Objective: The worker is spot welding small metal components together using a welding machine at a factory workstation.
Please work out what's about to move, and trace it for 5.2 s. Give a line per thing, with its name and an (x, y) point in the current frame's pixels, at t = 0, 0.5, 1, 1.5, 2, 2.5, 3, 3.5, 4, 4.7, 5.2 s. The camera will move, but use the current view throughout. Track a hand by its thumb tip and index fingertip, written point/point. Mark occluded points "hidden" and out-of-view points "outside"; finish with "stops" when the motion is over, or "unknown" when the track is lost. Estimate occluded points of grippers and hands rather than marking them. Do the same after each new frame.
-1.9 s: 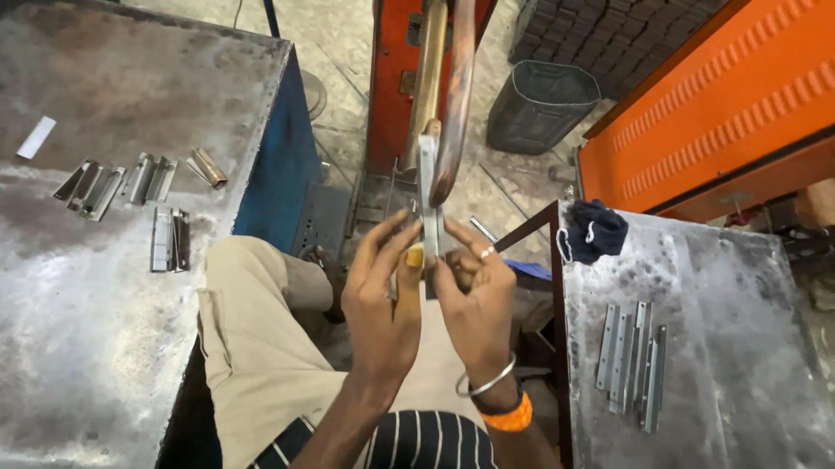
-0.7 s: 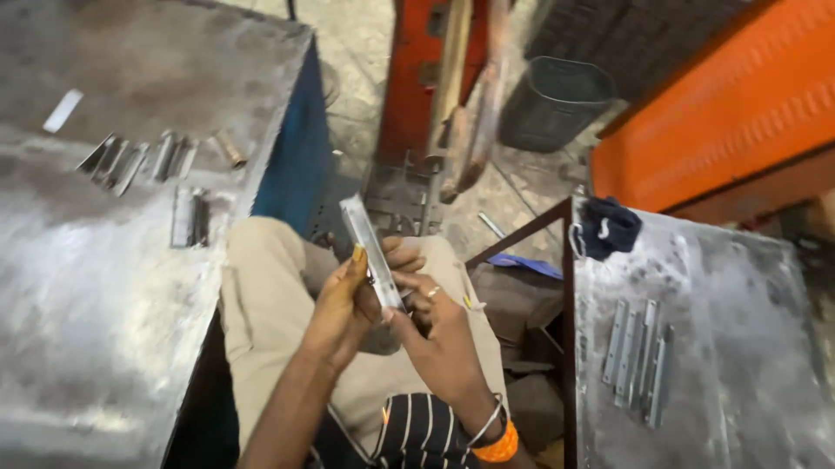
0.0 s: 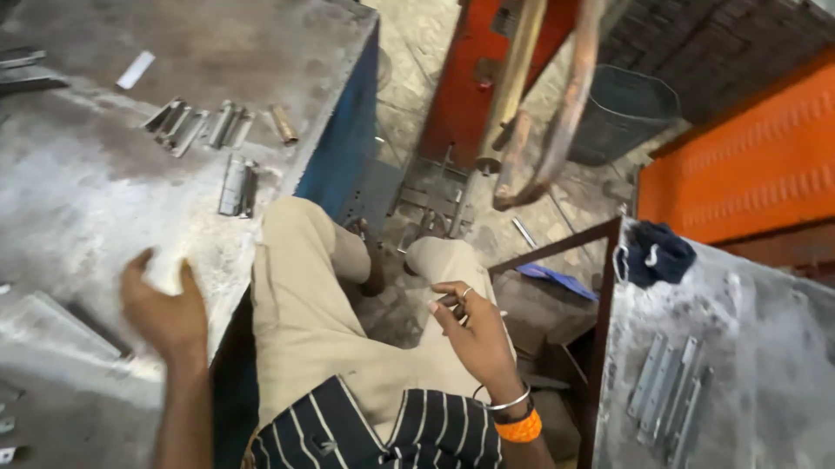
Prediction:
long metal channel strip: (646, 375) (663, 357) (629, 326) (454, 288) (430, 261) (415, 259) (399, 244) (437, 248) (451, 248) (468, 247) (477, 246)
short metal bracket: hidden hidden hidden hidden hidden (233, 207) (348, 213) (417, 252) (430, 252) (450, 249) (455, 248)
left hand: (188, 265)/(152, 257) (537, 332)/(534, 315) (506, 308)/(505, 297) (383, 263)/(382, 251) (398, 279)/(395, 276) (259, 173)/(254, 173) (329, 243)/(345, 223) (414, 268)/(401, 230) (429, 265)/(460, 250) (448, 270)/(473, 250) (454, 264)/(479, 250)
right hand: (431, 309)/(433, 291) (623, 368)/(625, 370) (609, 336)/(609, 340) (464, 303)/(463, 293) (429, 268)/(418, 262) (421, 278)/(408, 273) (416, 263)/(405, 259) (433, 288)/(436, 262) (450, 306)/(454, 272) (466, 304)/(474, 278) (470, 302)/(477, 275)

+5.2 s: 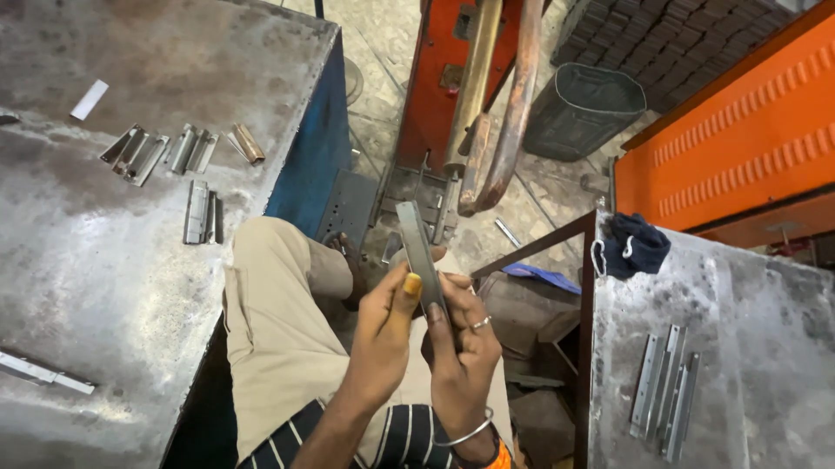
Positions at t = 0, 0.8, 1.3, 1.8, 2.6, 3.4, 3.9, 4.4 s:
long metal channel strip: (421, 259) (466, 266) (486, 237) (486, 234) (483, 218) (486, 202) (453, 240) (127, 284)
short metal bracket: (416, 258) (461, 261) (481, 234) (481, 231) (480, 211) (483, 197) (449, 232) (124, 279)
left hand: (413, 276)/(442, 258) (458, 278)/(490, 264) (476, 241)/(507, 233) (477, 239)/(509, 241) (469, 223)/(475, 220) (486, 273)/(472, 235) (407, 241)/(445, 238) (154, 298)/(126, 303)
right hand: (437, 311)/(442, 283) (475, 316)/(482, 284) (492, 286)/(500, 259) (492, 284)/(502, 259) (478, 278)/(498, 222) (481, 268)/(496, 228) (452, 299)/(466, 266) (375, 328)/(383, 307)

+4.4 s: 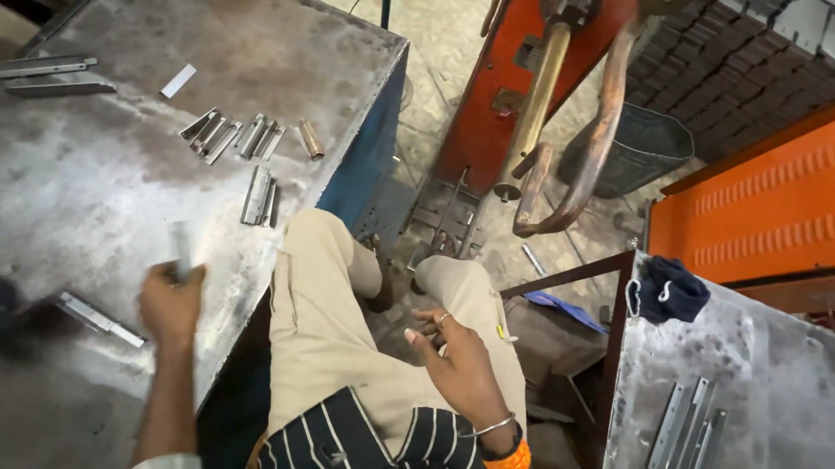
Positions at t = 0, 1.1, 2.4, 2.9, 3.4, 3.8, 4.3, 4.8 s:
long metal channel strip: (667, 426) (667, 426) (628, 346) (514, 330) (529, 307) (502, 290) (519, 288) (537, 293)
short metal bracket: hidden (363, 219) (462, 302) (437, 288) (440, 294) (457, 290) (489, 283) (505, 287)
left hand: (202, 270)/(176, 271) (360, 222)/(360, 228) (475, 294)/(479, 290) (435, 281)/(449, 277) (428, 283)/(446, 281) (453, 284)/(466, 278) (498, 291)/(518, 288) (516, 306)/(536, 294)
right hand: (410, 335)/(419, 316) (505, 327)/(510, 316) (589, 354)/(610, 345) (521, 326)/(532, 307) (497, 323)/(495, 295) (484, 335)/(496, 297) (492, 337)/(501, 310) (507, 342)/(518, 320)

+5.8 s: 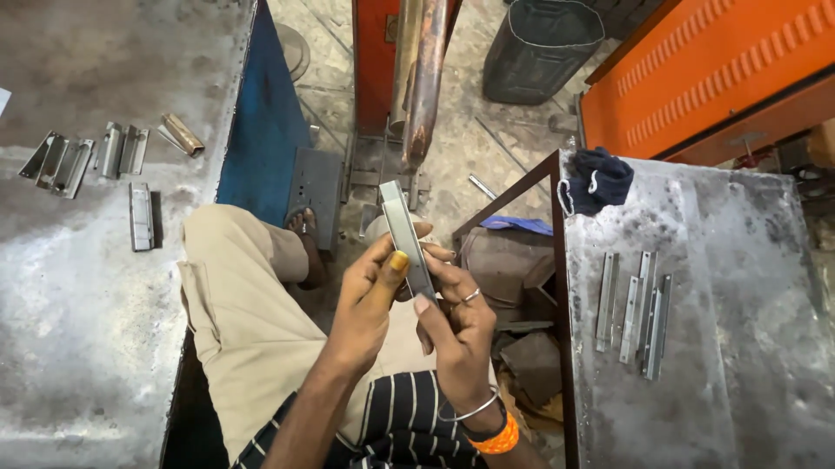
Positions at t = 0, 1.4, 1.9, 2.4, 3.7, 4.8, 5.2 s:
long metal channel strip: (407, 242) (420, 160) (418, 156) (445, 198) outside hidden hidden
short metal bracket: (402, 237) (416, 154) (413, 148) (441, 192) outside hidden hidden
short metal bracket: hidden hidden hidden hidden (154, 218) (330, 234) (465, 283)
left hand: (401, 253)/(427, 230) (406, 200)/(397, 173) (422, 224)/(402, 177) (426, 258)/(419, 216) (169, 230)/(131, 224) (333, 240)/(334, 233) (467, 283)/(476, 275)
right hand: (418, 304)/(424, 258) (424, 218)/(437, 166) (419, 217)/(429, 174) (443, 258)/(459, 213) (358, 304)/(358, 284) (514, 251)/(515, 247) (599, 298)/(608, 302)

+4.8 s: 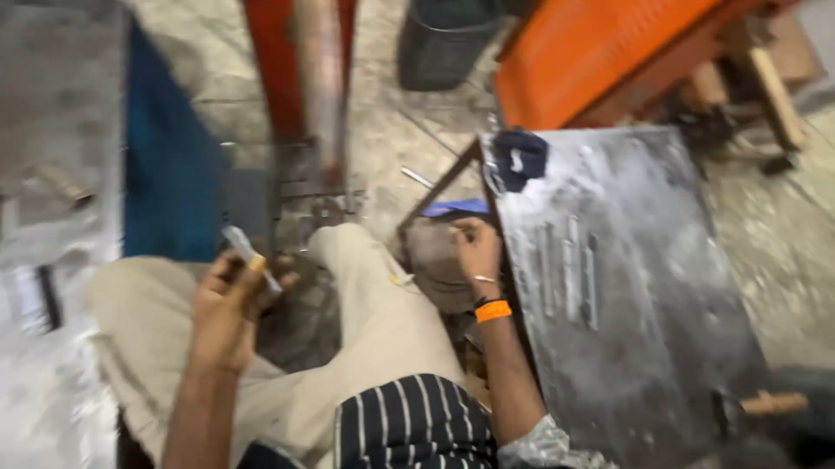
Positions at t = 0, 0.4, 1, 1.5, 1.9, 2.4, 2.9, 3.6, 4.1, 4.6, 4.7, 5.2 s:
long metal channel strip: (545, 271) (545, 254) (469, 237) (405, 256) (443, 249) (353, 273) (298, 279) (299, 275) (283, 287) (279, 294) (263, 299) (264, 302)
short metal bracket: (252, 258) (405, 279) (371, 267) (324, 271) (369, 300) (344, 275) (319, 264) (300, 283) (301, 281) (303, 280) (296, 276) (298, 274)
left hand: (256, 264)/(256, 255) (406, 279)/(415, 268) (371, 267)/(381, 250) (320, 274)/(329, 261) (369, 302)/(378, 289) (337, 282)/(352, 270) (316, 270)/(337, 242) (307, 301)/(313, 282) (303, 282)/(301, 260) (299, 278)/(314, 262) (296, 278)/(315, 252) (294, 286)/(320, 248)
right hand: (454, 231)/(455, 226) (544, 257)/(552, 259) (454, 263)/(461, 234) (439, 249)/(447, 218) (435, 235)/(442, 220) (376, 271)/(370, 260) (353, 300)/(347, 267) (348, 290)/(344, 261) (337, 300)/(332, 277) (340, 304)/(338, 281) (335, 310)/(326, 283) (342, 310)/(339, 296)

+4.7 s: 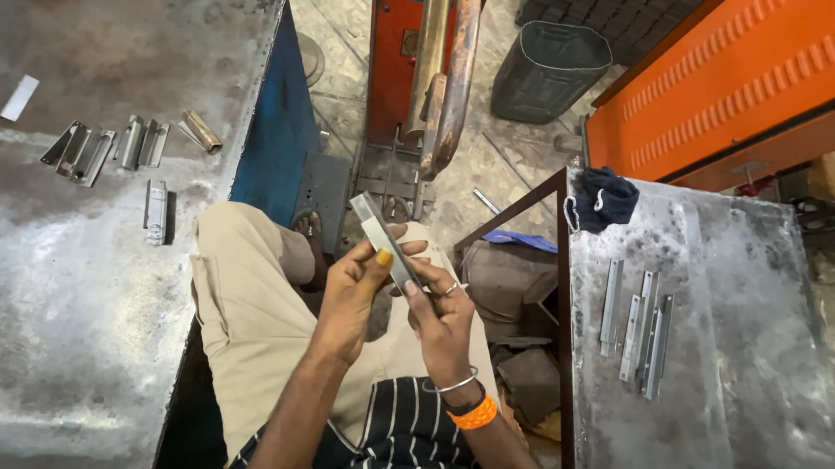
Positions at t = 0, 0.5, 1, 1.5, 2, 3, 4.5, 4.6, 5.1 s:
long metal channel strip: (386, 244) (392, 245) (404, 244) (446, 238) (458, 211) (444, 150) hidden (19, 341) hidden
short metal bracket: (384, 248) (387, 246) (399, 243) (440, 233) (453, 207) (441, 143) hidden (16, 337) hidden
left hand: (386, 248)/(403, 232) (388, 252)/(411, 229) (399, 249)/(423, 231) (446, 244)/(474, 240) (454, 203)/(482, 212) (435, 216)/(430, 179) (96, 317)/(43, 324) (59, 339)/outside (406, 257)/(407, 252)
right hand: (409, 288)/(406, 262) (414, 290)/(415, 277) (422, 287)/(425, 277) (460, 294)/(465, 283) (468, 258)/(468, 252) (439, 218)/(455, 174) (341, 325)/(343, 302) (340, 326)/(340, 302) (506, 281)/(507, 280)

